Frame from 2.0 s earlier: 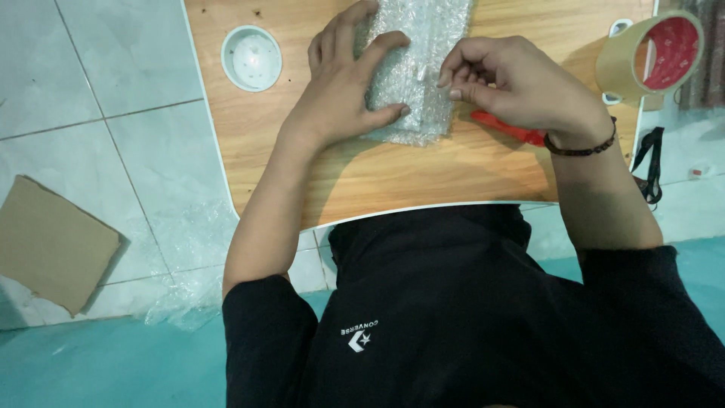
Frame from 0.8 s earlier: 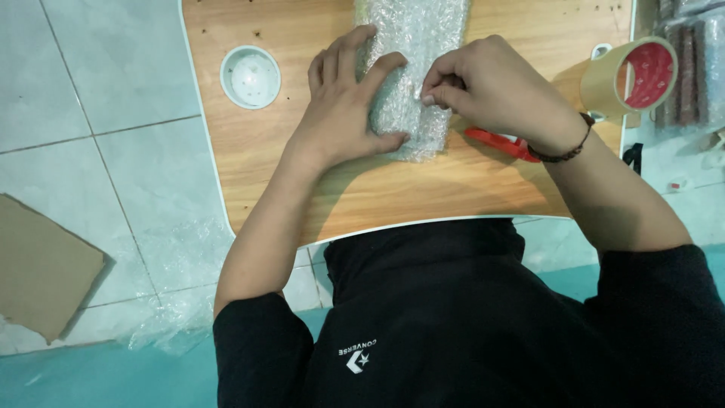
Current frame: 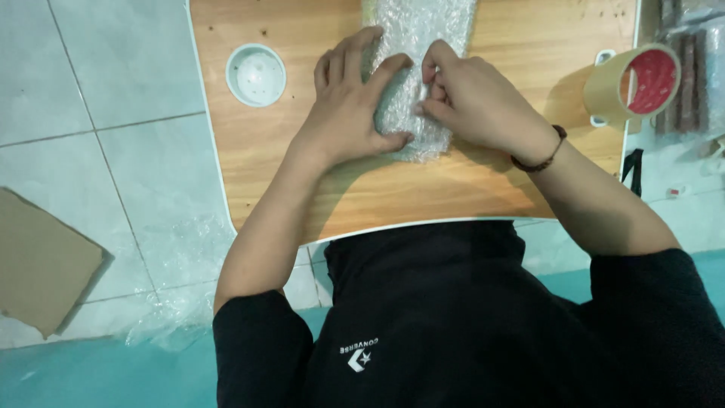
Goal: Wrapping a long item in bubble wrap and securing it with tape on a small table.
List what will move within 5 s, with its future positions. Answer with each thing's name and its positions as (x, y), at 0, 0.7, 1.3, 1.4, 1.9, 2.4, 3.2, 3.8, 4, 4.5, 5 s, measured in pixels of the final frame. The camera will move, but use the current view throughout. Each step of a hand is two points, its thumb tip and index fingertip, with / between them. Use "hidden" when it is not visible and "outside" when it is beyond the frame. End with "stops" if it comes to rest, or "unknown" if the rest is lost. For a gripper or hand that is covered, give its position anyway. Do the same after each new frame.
bubble-wrapped long package: (417, 66) (420, 70) (417, 67) (419, 65) (399, 36) (420, 21) (394, 74) stops
red tape dispenser: (505, 145) (505, 145) (505, 145) (505, 145) (505, 145) (516, 121) (571, 91) (546, 102) stops
left hand: (404, 140)/(403, 62) (402, 143)/(406, 59) (405, 144)/(407, 62) (404, 144)/(407, 64) (392, 141)/(416, 71) (424, 119)/(409, 28) (426, 166)/(435, 139) (638, 305)/(669, 322) (607, 286)/(649, 306) (436, 230)/(454, 239) (561, 227)/(618, 233)
right hand: (420, 108)/(431, 82) (425, 110)/(440, 80) (424, 112)/(449, 71) (431, 115)/(453, 72) (484, 102)/(504, 70) (506, 142)/(528, 92) (573, 112)/(592, 105) (433, 187)/(436, 185) (423, 197)/(426, 190) (445, 208)/(444, 194) (423, 207)/(417, 183)

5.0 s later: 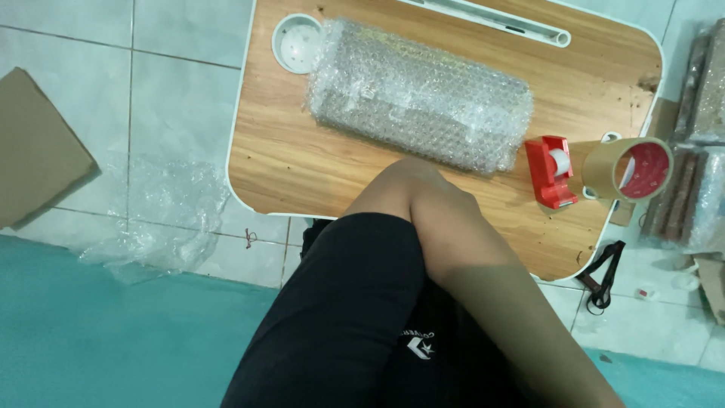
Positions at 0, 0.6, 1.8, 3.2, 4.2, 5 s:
packing tape roll with red core: (629, 169) (629, 169) (629, 169) (580, 190) (477, 211) (411, 210)
left hand: (537, 272)/(589, 289) (618, 242)/outside (274, 103)/(257, 80) (494, 234)/(505, 142) (475, 219)/(483, 183) (397, 170)/(400, 177)
right hand: (412, 226)/(414, 201) (413, 221)/(417, 183) (619, 213)/(602, 206) (542, 227)/(703, 168) (453, 244)/(523, 177) (494, 218)/(534, 180)

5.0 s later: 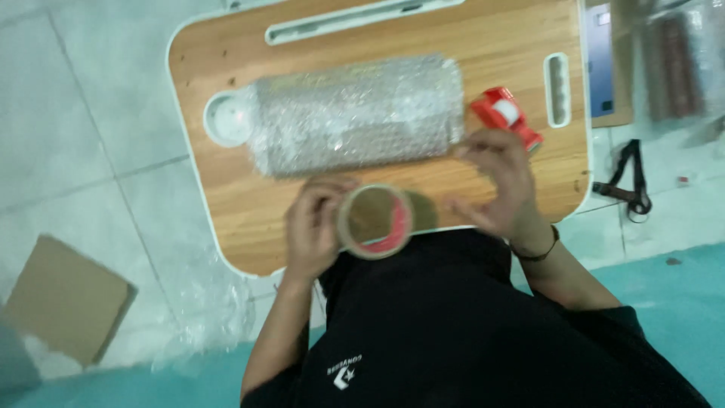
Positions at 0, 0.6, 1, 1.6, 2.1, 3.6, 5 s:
red tape dispenser: (506, 118) (560, 53) (577, 16) outside stops
packing tape roll with red core: (375, 221) (224, 200) (238, 183) (243, 178) (235, 180) (238, 178) (174, 171)
left hand: (333, 197)/(341, 201) (200, 186)/(194, 191) (199, 170)/(198, 175) (198, 170)/(204, 174) (194, 169)/(197, 174) (195, 166)/(200, 172) (146, 200)/(146, 196)
right hand: (444, 197)/(458, 148) (540, 76)/(594, 10) (550, 38)/outside (497, 103)/(505, 134) (504, 102)/(503, 128) (519, 121)/(517, 141) (518, 110)/(511, 121)

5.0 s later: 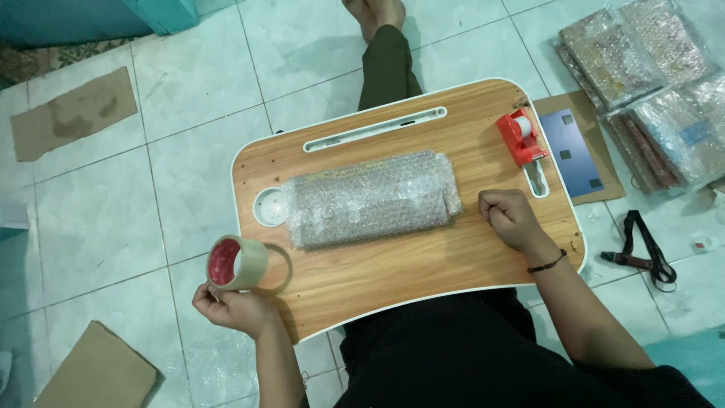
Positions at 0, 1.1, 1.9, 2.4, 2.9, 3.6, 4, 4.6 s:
packing tape roll with red core: (237, 263) (252, 262) (252, 261) (247, 261) (251, 260) (254, 263) stops
left hand: (212, 285)/(213, 282) (218, 279)/(219, 277) (220, 277)/(222, 275) (215, 275)/(217, 274) (218, 274)/(218, 272) (222, 277)/(223, 274) (222, 279)/(224, 275) (230, 275)/(232, 273)
right hand: (495, 213)/(490, 221) (475, 213)/(495, 227) (472, 211)/(497, 223) (468, 211)/(491, 225) (469, 210)/(493, 225) (470, 211)/(494, 225) (473, 214)/(497, 229) (417, 228)/(417, 186)

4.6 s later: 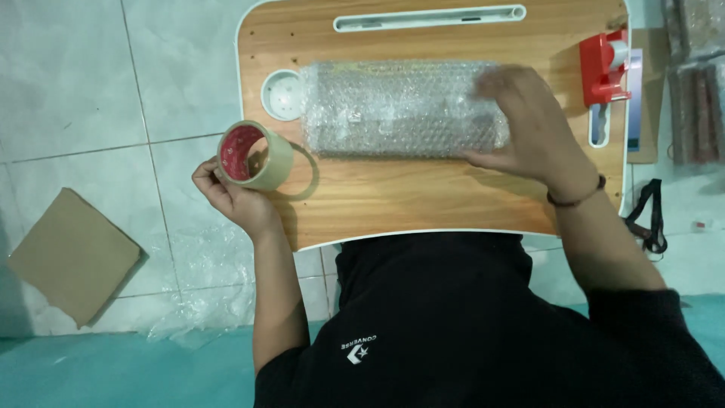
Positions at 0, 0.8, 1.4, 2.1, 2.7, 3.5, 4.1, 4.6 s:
bubble-wrapped long package: (403, 109) (402, 114) (408, 118) (425, 87) (430, 94) (425, 99) (428, 114) (428, 114)
packing tape roll with red core: (255, 156) (265, 164) (264, 163) (267, 163) (275, 165) (293, 171) (448, 211) (439, 232)
left hand: (219, 167)/(221, 166) (231, 168)/(232, 167) (231, 165)/(230, 165) (236, 166)/(234, 166) (239, 166)/(240, 166) (264, 165)/(262, 164) (422, 188)/(422, 188) (417, 202)/(414, 203)
right hand: (457, 150)/(476, 96) (452, 141)/(459, 93) (443, 151)/(461, 62) (451, 97)/(472, 48) (439, 155)/(436, 119) (433, 168)/(427, 132) (436, 247)/(451, 226) (457, 167)/(450, 159)

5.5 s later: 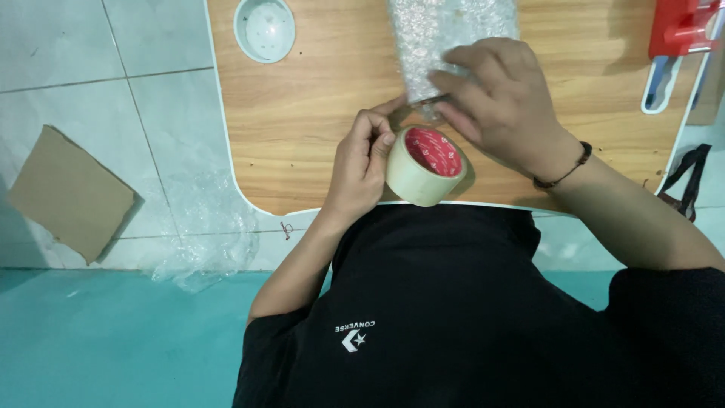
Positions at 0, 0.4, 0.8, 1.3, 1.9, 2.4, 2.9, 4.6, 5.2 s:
bubble-wrapped long package: (455, 40) (456, 43) (455, 47) (443, 56) (451, 62) (459, 68) (456, 64) (438, 65) (465, 69)
packing tape roll with red core: (426, 165) (427, 163) (427, 163) (429, 183) (428, 182) (430, 180) (433, 179) (429, 179) (431, 188)
left hand: (395, 132)/(387, 140) (396, 131)/(387, 139) (396, 133)/(389, 136) (408, 146)/(402, 152) (408, 146)/(400, 150) (404, 145)/(399, 152) (406, 145)/(397, 152) (402, 145)/(398, 150) (409, 150)/(402, 156)
right hand: (432, 98)/(439, 76) (429, 94)/(424, 85) (433, 93)/(428, 84) (452, 107)/(446, 105) (437, 112)/(429, 104) (460, 106)/(455, 91) (512, 76)/(504, 74) (439, 77)/(442, 17) (566, 114)/(565, 112)

